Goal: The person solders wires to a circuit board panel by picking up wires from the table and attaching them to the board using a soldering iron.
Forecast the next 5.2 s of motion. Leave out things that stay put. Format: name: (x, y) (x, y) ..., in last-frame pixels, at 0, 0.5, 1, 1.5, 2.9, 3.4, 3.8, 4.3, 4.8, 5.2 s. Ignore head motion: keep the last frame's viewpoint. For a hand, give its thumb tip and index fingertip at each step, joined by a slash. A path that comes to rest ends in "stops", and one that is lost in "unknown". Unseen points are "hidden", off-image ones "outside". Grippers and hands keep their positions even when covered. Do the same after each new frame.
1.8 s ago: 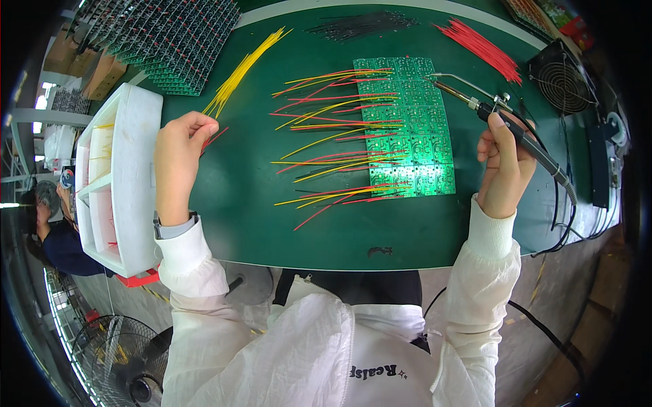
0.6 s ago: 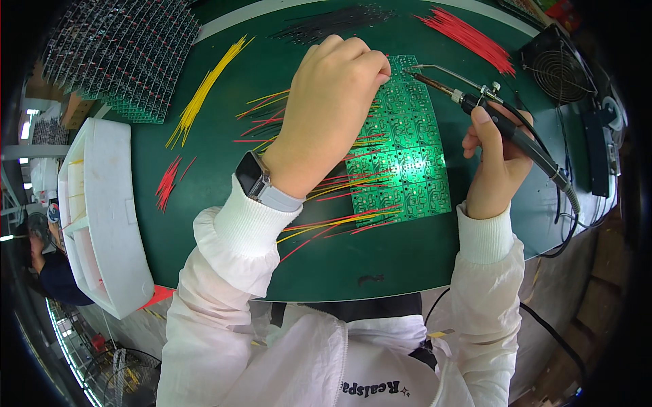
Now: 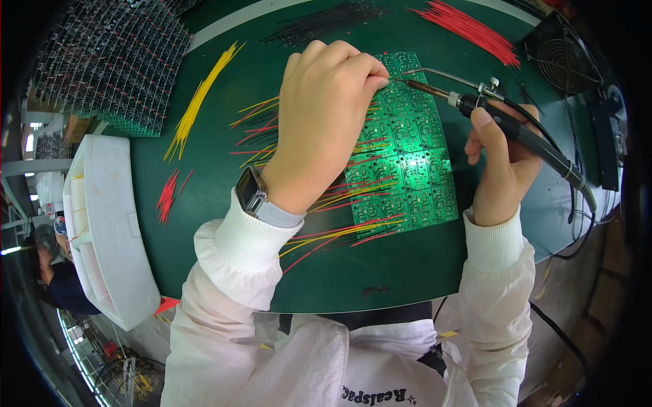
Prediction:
soldering iron with solder feeder: (479, 107) (475, 108) (474, 108) (485, 111) (494, 112) (500, 123) (505, 133) (495, 153) (487, 150) (485, 149)
short red wire: (390, 80) (390, 81) (390, 81) (391, 81) (375, 85) stops
short red wire: hidden hidden hidden hidden (172, 196) (277, 134) (379, 83) (397, 113) stops
right hand: (473, 110)/(487, 111) (471, 111)/(484, 111) (469, 112)/(483, 111) (481, 112)/(492, 114) (492, 114)/(501, 116) unknown

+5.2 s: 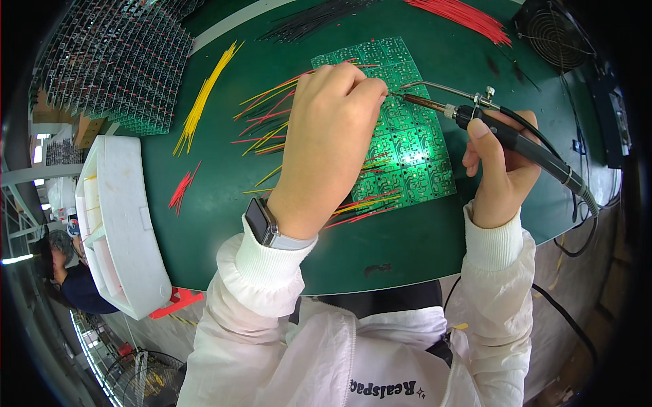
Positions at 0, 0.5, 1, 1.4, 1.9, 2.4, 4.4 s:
soldering iron with solder feeder: (475, 119) (473, 120) (480, 120) (480, 119) (489, 128) (498, 151) (483, 159)
short red wire: (389, 94) (389, 94) (387, 92) (364, 101) stops
short red wire: hidden hidden hidden hidden hidden (382, 128) (401, 127)
left hand: (376, 101)/(379, 93) (377, 100)/(378, 94) (376, 99)/(376, 90) (186, 175)/(181, 163) (192, 166)/(190, 162) (367, 138)/(369, 127) (385, 134)/(387, 127)
right hand: (469, 122)/(486, 121) (468, 124)/(484, 121) (478, 121)/(492, 122) (482, 122)/(494, 122) (486, 130)/(499, 132) (497, 156)/(512, 152) (488, 163)/(497, 154)

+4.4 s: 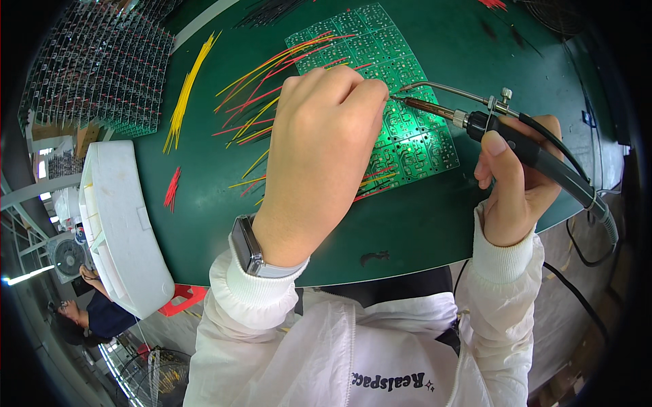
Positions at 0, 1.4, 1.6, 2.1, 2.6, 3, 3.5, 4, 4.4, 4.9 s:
soldering iron with solder feeder: (487, 128) (508, 126) (506, 128) (506, 132) (510, 181) (508, 182) (501, 183) (498, 181) (495, 181) (505, 180)
short red wire: (390, 98) (358, 108) stops
short red wire: hidden (178, 174) (184, 171) (218, 165) (399, 140) (393, 142) stops
left hand: (374, 107)/(375, 99) (173, 181)/(169, 176) (173, 178)/(171, 176) (210, 176)/(208, 171) (380, 151)/(383, 142) (367, 153)/(377, 145) (369, 152)/(377, 146) unknown
right hand: (492, 132)/(502, 123) (513, 129)/(524, 126) (509, 132)/(521, 129) (513, 139)/(522, 135) (513, 183)/(525, 179) (512, 187)/(525, 180) (501, 192)/(519, 182) (496, 192)/(515, 183) (495, 192)/(513, 182) (509, 190)/(518, 175)

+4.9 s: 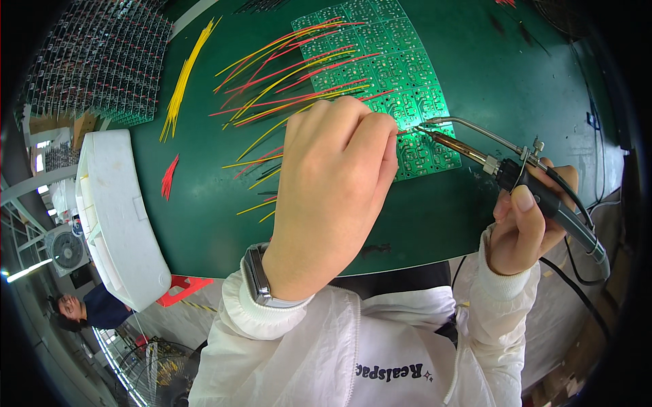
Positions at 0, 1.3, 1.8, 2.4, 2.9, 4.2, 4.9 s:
soldering iron with solder feeder: (514, 178) (536, 157) (538, 156) (534, 176) (531, 210) (522, 210) (533, 209)
short red wire: (401, 132) (378, 133) stops
short red wire: hidden hidden (175, 167) (392, 195) (418, 165) stops
left hand: (376, 142)/(387, 134) (174, 187)/(162, 173) (167, 173)/(166, 171) (364, 207)/(378, 193) (395, 173)/(403, 163) stops
right hand: (519, 188)/(527, 173) (541, 164)/(546, 151) (543, 164)/(545, 152) (533, 188)/(544, 172) (539, 223)/(542, 199) (522, 221)/(537, 205) (538, 220)/(531, 190)

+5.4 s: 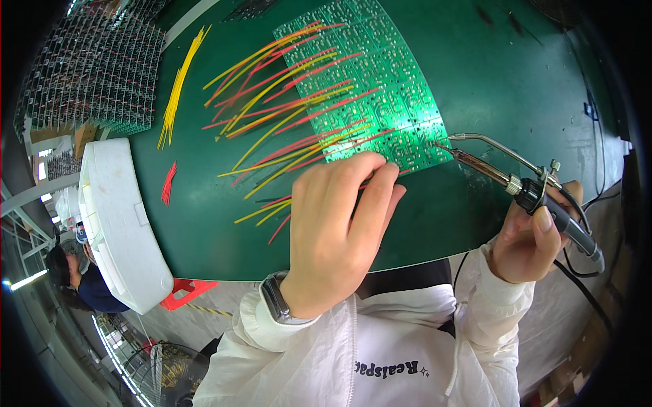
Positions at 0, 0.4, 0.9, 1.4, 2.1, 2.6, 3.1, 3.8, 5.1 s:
soldering iron with solder feeder: (536, 197) (544, 166) outside outside (500, 28) (491, 47) (485, 14) (478, 33) (475, 29)
short red wire: (403, 173) (378, 219) stops
black wire: hidden hidden hidden outside (326, 10) (362, 34) (366, 29) (372, 44) (368, 43)
left hand: (388, 192)/(392, 169) (381, 221)/(379, 180) outside outside (308, 4)/(306, 1) (346, 53)/(343, 43) (351, 49)/(347, 42) (350, 52)/(350, 47) (344, 48)/(341, 43)
right hand: (545, 214)/(542, 196) (557, 170)/(551, 151) outside outside (499, 23)/(507, 30) (495, 44)/(503, 49) (490, 13)/(496, 13) (484, 33)/(490, 27) (482, 26)/(484, 20)

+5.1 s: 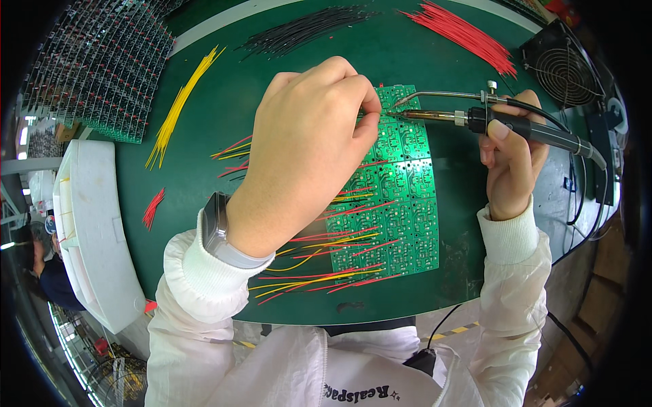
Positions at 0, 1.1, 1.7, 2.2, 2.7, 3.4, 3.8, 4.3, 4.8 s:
soldering iron with solder feeder: (487, 121) (481, 122) (482, 120) (491, 117) (522, 103) (525, 101) (520, 103) (514, 114) (500, 159)
black wire: (384, 114) (384, 116) (385, 115) (385, 114) (375, 114) (360, 115) stops
black wire: hidden hidden hidden hidden hidden (313, 11) (333, 37) (372, 113) (394, 140)
left hand: (361, 116)/(360, 111) (358, 116)/(360, 111) (358, 116)/(360, 110) (358, 116)/(358, 108) (350, 88)/(351, 72) (307, 13)/(303, 10) (331, 45)/(343, 41) (358, 108)/(352, 106) (369, 153)/(371, 149)
right hand: (496, 122)/(497, 111) (489, 124)/(492, 115) (489, 123)/(489, 111) (503, 119)/(503, 108) (531, 105)/(532, 104) (535, 100)/(537, 110) (530, 102)/(530, 108) (521, 114)/(523, 116) (506, 164)/(511, 147)

